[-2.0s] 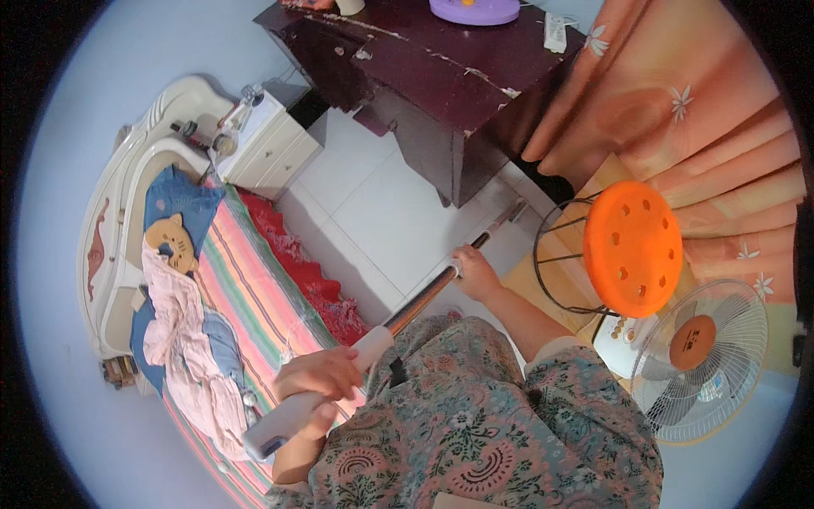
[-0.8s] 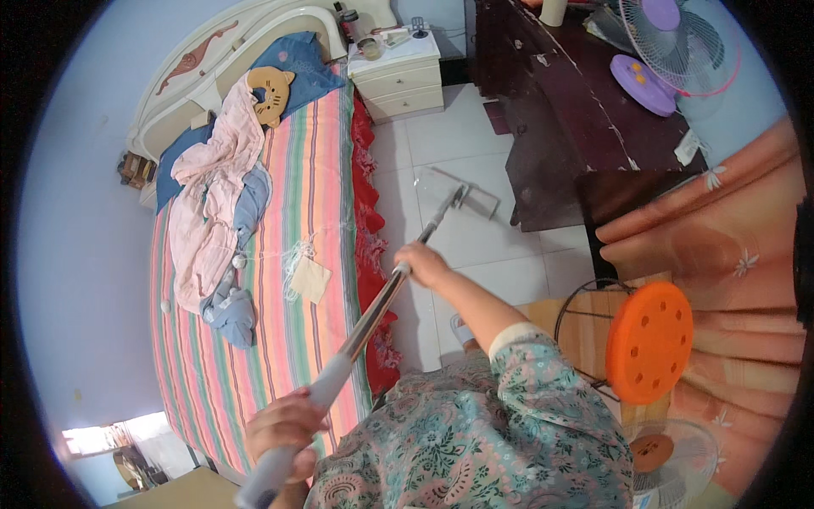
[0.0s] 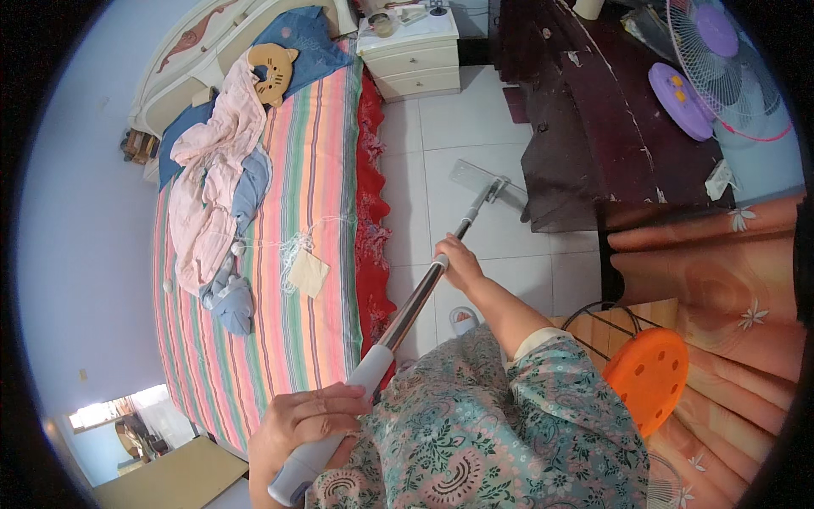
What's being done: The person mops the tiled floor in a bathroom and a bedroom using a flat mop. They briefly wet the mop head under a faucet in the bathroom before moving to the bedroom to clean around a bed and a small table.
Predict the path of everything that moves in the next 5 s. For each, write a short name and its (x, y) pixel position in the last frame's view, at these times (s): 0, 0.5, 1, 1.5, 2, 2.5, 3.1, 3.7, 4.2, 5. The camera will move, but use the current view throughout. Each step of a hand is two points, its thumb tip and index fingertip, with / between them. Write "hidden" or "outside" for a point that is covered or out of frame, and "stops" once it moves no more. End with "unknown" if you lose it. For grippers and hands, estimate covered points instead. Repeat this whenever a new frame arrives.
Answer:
flat mop with metal handle: (438, 267) (361, 344) (395, 260) (350, 405) (359, 475) (362, 498) (371, 441) outside outside (391, 507)
left hand: (358, 434)/(355, 426) outside (343, 406)/(337, 399) outside outside outside outside outside outside outside
right hand: (441, 259)/(438, 255) (368, 325)/(366, 323) (416, 248)/(405, 241) (381, 372)/(371, 367) (386, 436)/(378, 434) (390, 456)/(385, 453) (400, 385)/(395, 381) (400, 475)/(395, 475) outside (409, 464)/(406, 460)

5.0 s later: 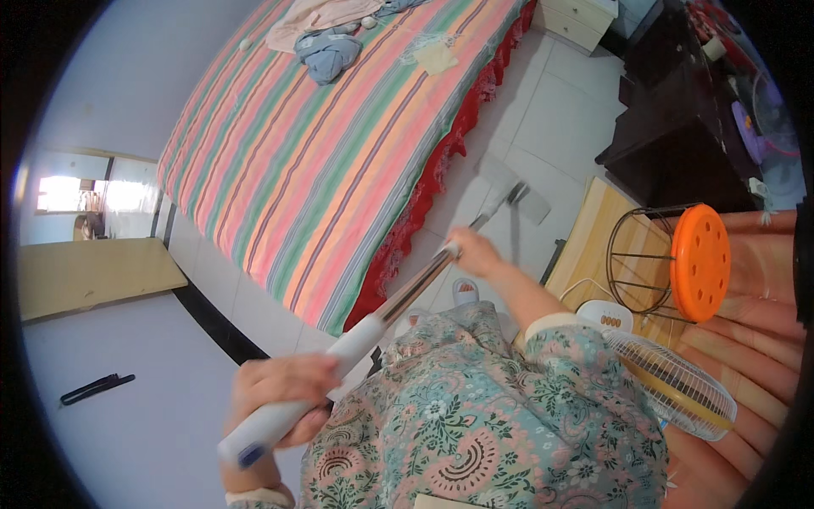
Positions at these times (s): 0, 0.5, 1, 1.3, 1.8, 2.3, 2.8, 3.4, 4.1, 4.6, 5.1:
flat mop with metal handle: (448, 253) (410, 324) (475, 228) (394, 306) (313, 423) (362, 369) (390, 355) (342, 426) (304, 439) (281, 471) (312, 430)
left hand: (330, 409)/(319, 397) outside (399, 374)/(393, 368) (289, 460)/(285, 454) outside (252, 498)/(248, 487) (292, 481)/(286, 470) outside outside outside (243, 507)/(242, 503)
right hand: (450, 255)/(450, 248) (425, 319)/(420, 314) (482, 220)/(477, 210) (417, 284)/(412, 277) (347, 399)/(344, 393) (394, 325)/(390, 323) (408, 326)/(406, 316) (371, 377)/(367, 373) (340, 400)/(338, 398) (314, 443)/(312, 442) (342, 400)/(340, 397)

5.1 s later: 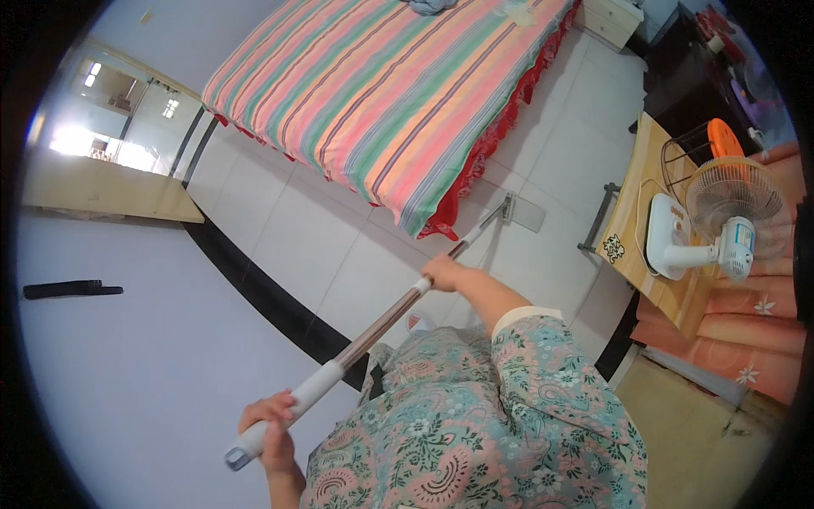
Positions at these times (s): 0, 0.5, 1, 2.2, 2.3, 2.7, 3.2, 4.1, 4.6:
flat mop with metal handle: (421, 286) (387, 364) (407, 312) (482, 236) (491, 244) (504, 323) (606, 317) (557, 387) (612, 409)
left hand: (277, 422)/(275, 417) (238, 494)/(244, 492) (298, 504)/(281, 483) (454, 351)/(452, 333) (463, 366)/(456, 348) (443, 466)/(436, 453) (583, 386)/(582, 374) (533, 439)/(537, 430) (599, 468)/(610, 467)
right hand: (431, 286)/(429, 282) (397, 364)/(395, 359) (410, 303)/(404, 305) (476, 227)/(475, 225) (475, 241)/(477, 235) (478, 311)/(481, 306) (579, 302)/(580, 299) (539, 354)/(539, 353) (592, 371)/(595, 370)

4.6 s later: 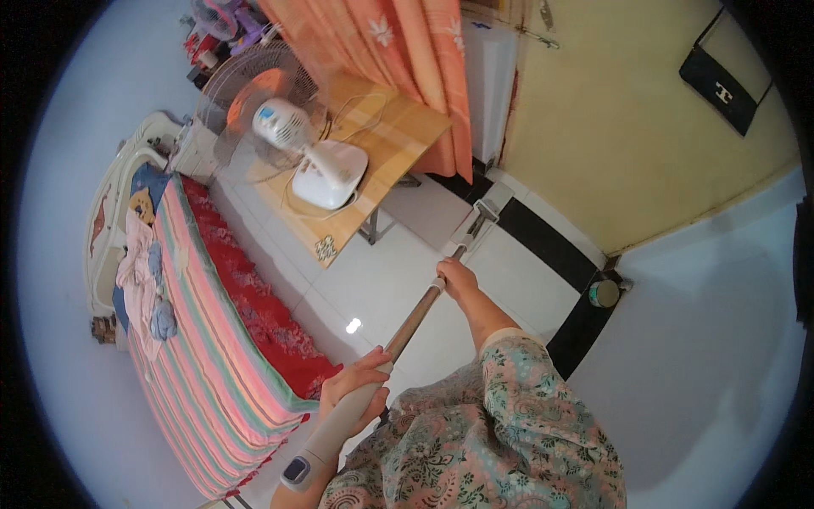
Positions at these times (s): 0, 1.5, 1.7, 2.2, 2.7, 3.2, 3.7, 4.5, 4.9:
flat mop with metal handle: (436, 288) (519, 182) (542, 194) (554, 234) (501, 291) (572, 251) (510, 269) (461, 251) (364, 388)
left hand: (387, 391)/(386, 379) (488, 191)/(482, 192) (513, 188)/(504, 191) (528, 268)/(525, 266) (430, 371)/(416, 370) (550, 301)/(553, 291) (469, 342)/(439, 338) (408, 336)/(407, 329) (300, 497)/(295, 493)
right hand: (439, 276)/(437, 273) (500, 201)/(506, 202) (518, 209)/(526, 212) (530, 241)/(538, 244) (479, 299)/(480, 297) (546, 257)/(547, 254) (477, 287)/(478, 287) (462, 262)/(459, 251) (396, 370)/(389, 358)

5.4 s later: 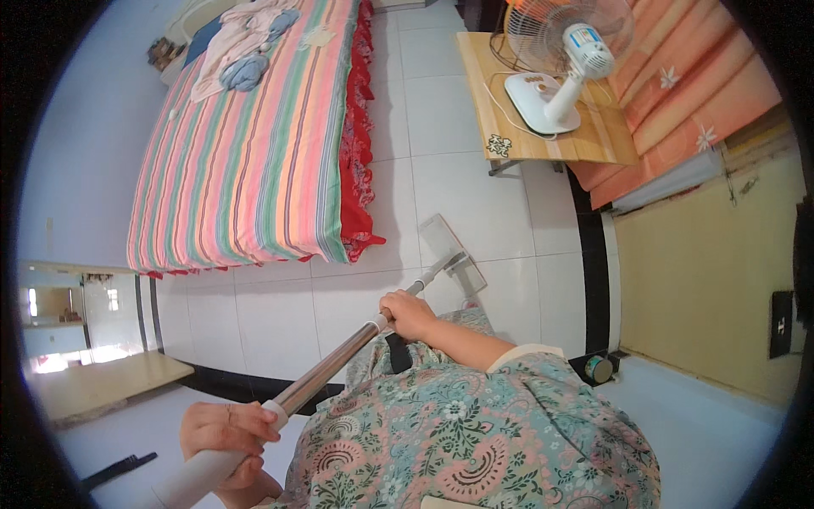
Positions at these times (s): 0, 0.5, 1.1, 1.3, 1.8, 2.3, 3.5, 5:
flat mop with metal handle: (378, 323) (456, 228) (404, 313) (420, 301) (417, 253) (258, 354) (494, 318) (220, 332)
left hand: (265, 454)/(257, 445) (400, 321)/(396, 313) (364, 474)/(335, 469) (364, 483)/(334, 467) (334, 341)/(333, 335) (157, 423)/(163, 423) (407, 378)/(411, 366) (101, 369)/(105, 369)
right hand: (390, 317)/(390, 311) (459, 232)/(456, 231) (404, 317)/(398, 313) (422, 296)/(415, 292) (438, 253)/(430, 244) (308, 345)/(305, 343) (489, 310)/(500, 295) (252, 326)/(254, 320)

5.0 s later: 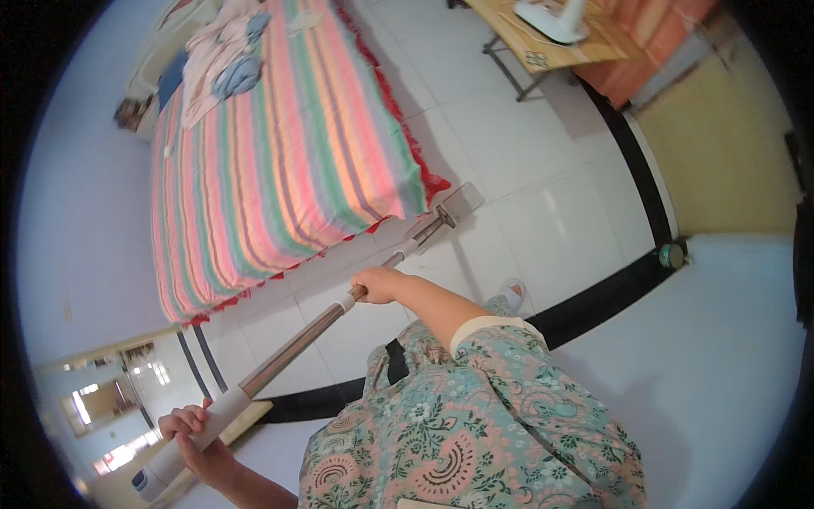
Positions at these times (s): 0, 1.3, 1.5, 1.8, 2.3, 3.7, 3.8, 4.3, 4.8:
flat mop with metal handle: (346, 303) (611, 295) (612, 324) (669, 316) (721, 303) (724, 296) (706, 319) (559, 398) (650, 361)
left hand: (177, 420)/(183, 419) (599, 335)/(614, 328) (597, 413)/(608, 406) (710, 373)/(713, 364) (765, 310)/(773, 310) unknown
right hand: (365, 298)/(366, 290) (578, 285)/(584, 281) (578, 296)/(583, 301) (629, 282)/(629, 289) (684, 276)/(684, 282) (700, 277)/(697, 282) (678, 296)/(675, 301) (524, 362)/(519, 377) (622, 334)/(617, 339)

